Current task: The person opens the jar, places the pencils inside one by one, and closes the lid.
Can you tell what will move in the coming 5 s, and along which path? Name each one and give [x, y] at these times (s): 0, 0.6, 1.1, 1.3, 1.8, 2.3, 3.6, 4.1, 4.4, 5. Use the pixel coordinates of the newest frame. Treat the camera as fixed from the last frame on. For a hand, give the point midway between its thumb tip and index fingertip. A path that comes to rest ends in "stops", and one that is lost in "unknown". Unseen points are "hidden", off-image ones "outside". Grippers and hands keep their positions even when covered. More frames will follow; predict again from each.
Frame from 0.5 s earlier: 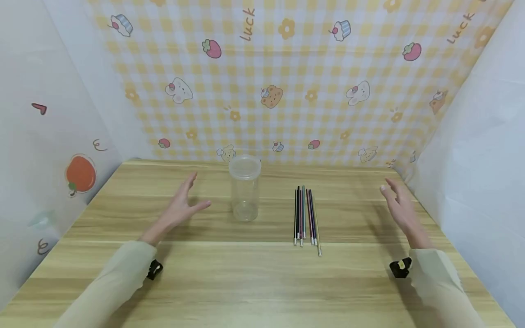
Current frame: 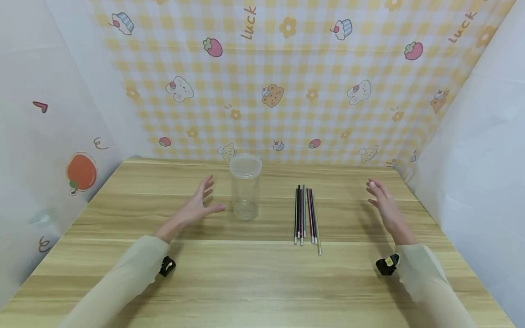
left hand: [214, 190] [229, 192] [235, 193] [239, 194] [243, 196] stops
right hand: [371, 181] [343, 171] [315, 162] [305, 158] [279, 153] [252, 156] [239, 165] [239, 161] stops

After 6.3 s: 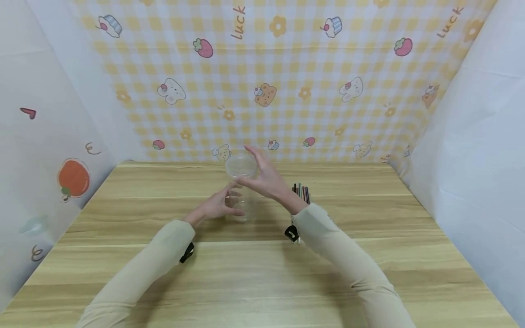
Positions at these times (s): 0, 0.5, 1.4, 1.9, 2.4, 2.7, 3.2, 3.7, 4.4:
clear plastic jar lid: [241, 165] [241, 166] [241, 164] [241, 165] [241, 165] [241, 164] [241, 163] [241, 163] [261, 144]
right hand: [235, 161] [233, 162] [229, 162] [230, 162] [229, 164] [229, 165] [228, 162] [229, 163] [251, 139]

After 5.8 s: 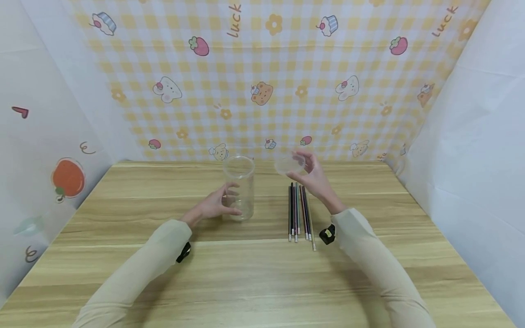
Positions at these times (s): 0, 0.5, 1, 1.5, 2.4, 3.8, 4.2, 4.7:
clear plastic jar lid: [290, 164] [304, 166] [316, 173] [332, 181] [346, 195] stops
right hand: [290, 162] [306, 163] [316, 170] [333, 177] [347, 188] [349, 184] [339, 181] [327, 189]

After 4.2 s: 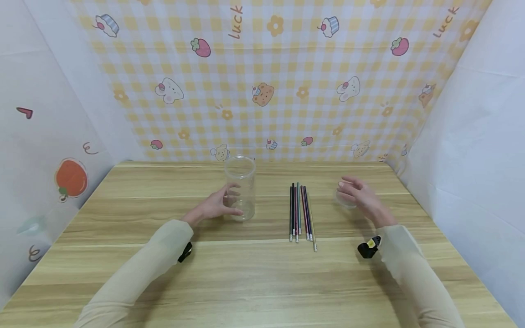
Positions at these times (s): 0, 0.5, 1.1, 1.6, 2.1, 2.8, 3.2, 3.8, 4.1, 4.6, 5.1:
yellow pencil: [312, 221] [312, 221] [312, 221] [312, 221] [312, 221] [311, 221] [311, 222] [309, 216] [307, 208] [301, 191] [301, 176]
right hand: [340, 182] [328, 189] [315, 194] [308, 197] [304, 198] [301, 197] [300, 197] [307, 189] [310, 176] [312, 160] [316, 145]

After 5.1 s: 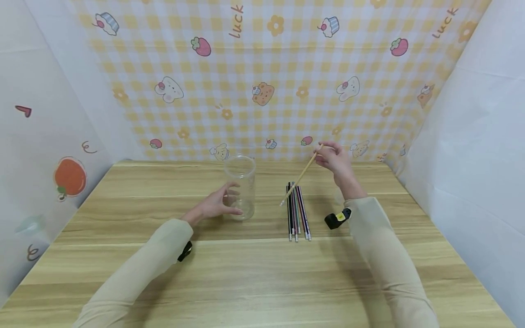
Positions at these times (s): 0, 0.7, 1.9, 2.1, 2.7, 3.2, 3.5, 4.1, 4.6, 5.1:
yellow pencil: [301, 176] [301, 149] [268, 144] [259, 153] [246, 177] [244, 183] stops
right hand: [316, 145] [321, 117] [286, 111] [276, 121] [252, 146] [245, 154] [242, 158] [247, 153] [270, 144] [288, 157]

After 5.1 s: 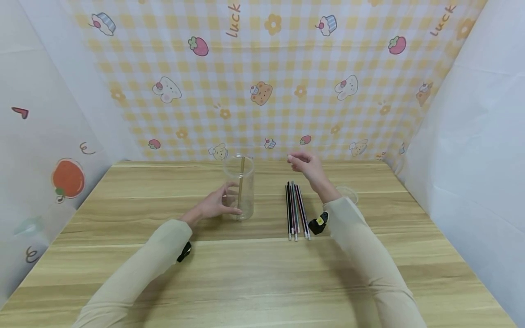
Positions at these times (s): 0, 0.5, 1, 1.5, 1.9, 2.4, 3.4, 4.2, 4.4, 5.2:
purple striped pencil: [303, 212] [303, 212] [303, 212] [303, 212] [301, 212] [301, 212] [307, 207] [305, 202] [304, 200] [291, 188]
right hand: [286, 156] [295, 170] [300, 182] [298, 190] [294, 192] [293, 192] [302, 183] [303, 174] [302, 172] [292, 157]

